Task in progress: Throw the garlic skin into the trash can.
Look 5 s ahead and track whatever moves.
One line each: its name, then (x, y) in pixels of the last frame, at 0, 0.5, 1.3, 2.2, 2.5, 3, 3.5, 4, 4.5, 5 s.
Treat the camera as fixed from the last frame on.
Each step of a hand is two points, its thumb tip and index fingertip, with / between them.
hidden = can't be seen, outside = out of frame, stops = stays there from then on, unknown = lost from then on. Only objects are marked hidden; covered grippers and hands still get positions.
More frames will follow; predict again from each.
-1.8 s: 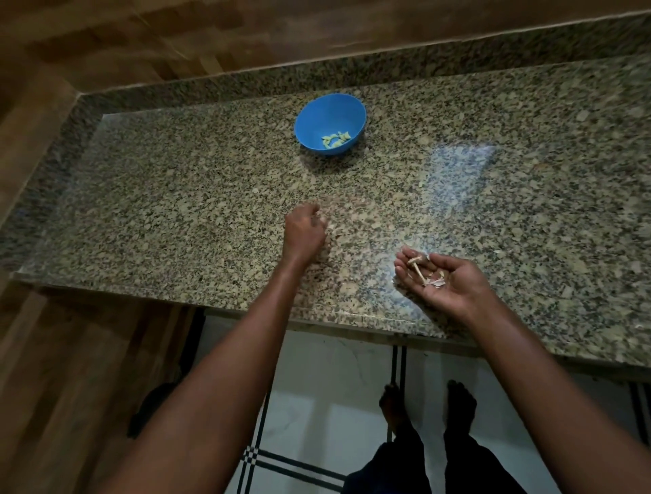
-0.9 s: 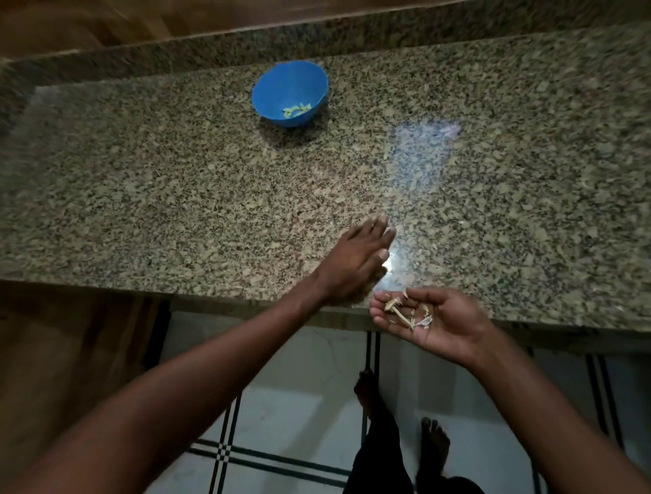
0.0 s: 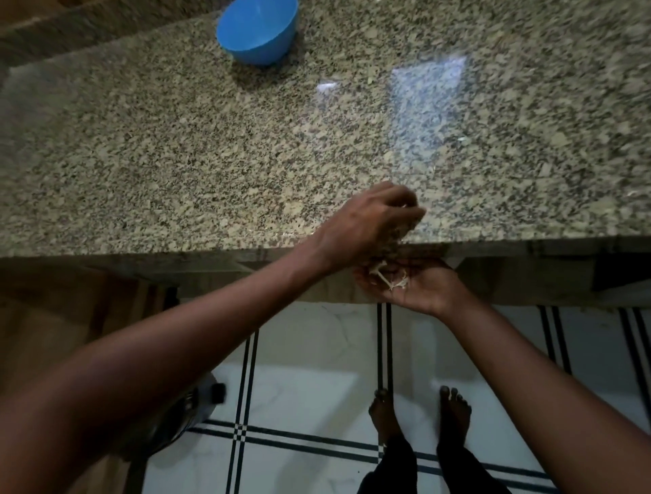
bunch of garlic skins: (391, 276) (379, 276) (372, 276) (374, 276) (373, 274) (384, 282) (380, 275) stops
left hand: (404, 221)/(415, 213) (390, 235)/(405, 223) (359, 214)/(366, 225) (352, 216)/(361, 213) (356, 209)/(365, 221) (381, 247)/(391, 250) (347, 206)/(354, 214) (375, 243)/(384, 239) (379, 225)/(391, 224) (372, 240)/(376, 237)
right hand: (386, 250)/(360, 254) (380, 248)/(354, 250) (359, 280)/(342, 272) (365, 270)/(344, 270) (373, 259)/(348, 263) (375, 263)/(361, 259) (373, 271)/(350, 271) (373, 263)/(348, 260) (374, 263)/(346, 264) (372, 264)/(344, 266)

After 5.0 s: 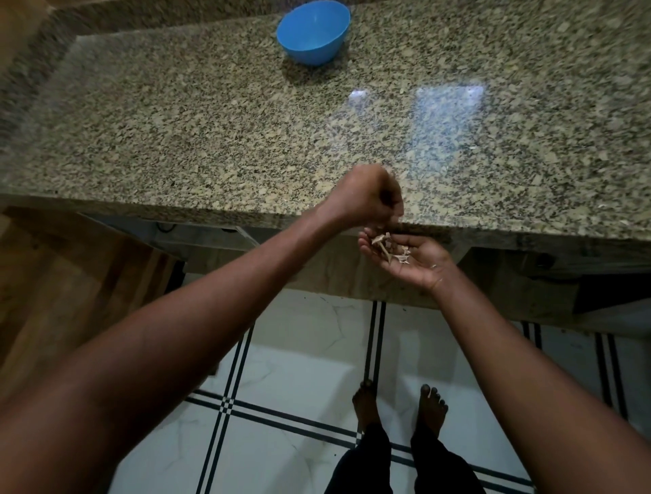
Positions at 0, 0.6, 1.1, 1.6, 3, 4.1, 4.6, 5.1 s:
bunch of garlic skins: (392, 250) (283, 255) (36, 337) outside (136, 365) hidden hidden hidden
left hand: (391, 215)/(395, 212) (209, 233)/(216, 226) outside outside (129, 362)/(134, 362) outside (208, 141)/(233, 136) (394, 104)/(397, 101)
right hand: (385, 240)/(362, 238) (286, 245)/(253, 252) (42, 327)/(11, 342) outside (142, 345)/(151, 357) outside (293, 127)/(276, 137) (436, 101)/(430, 111)

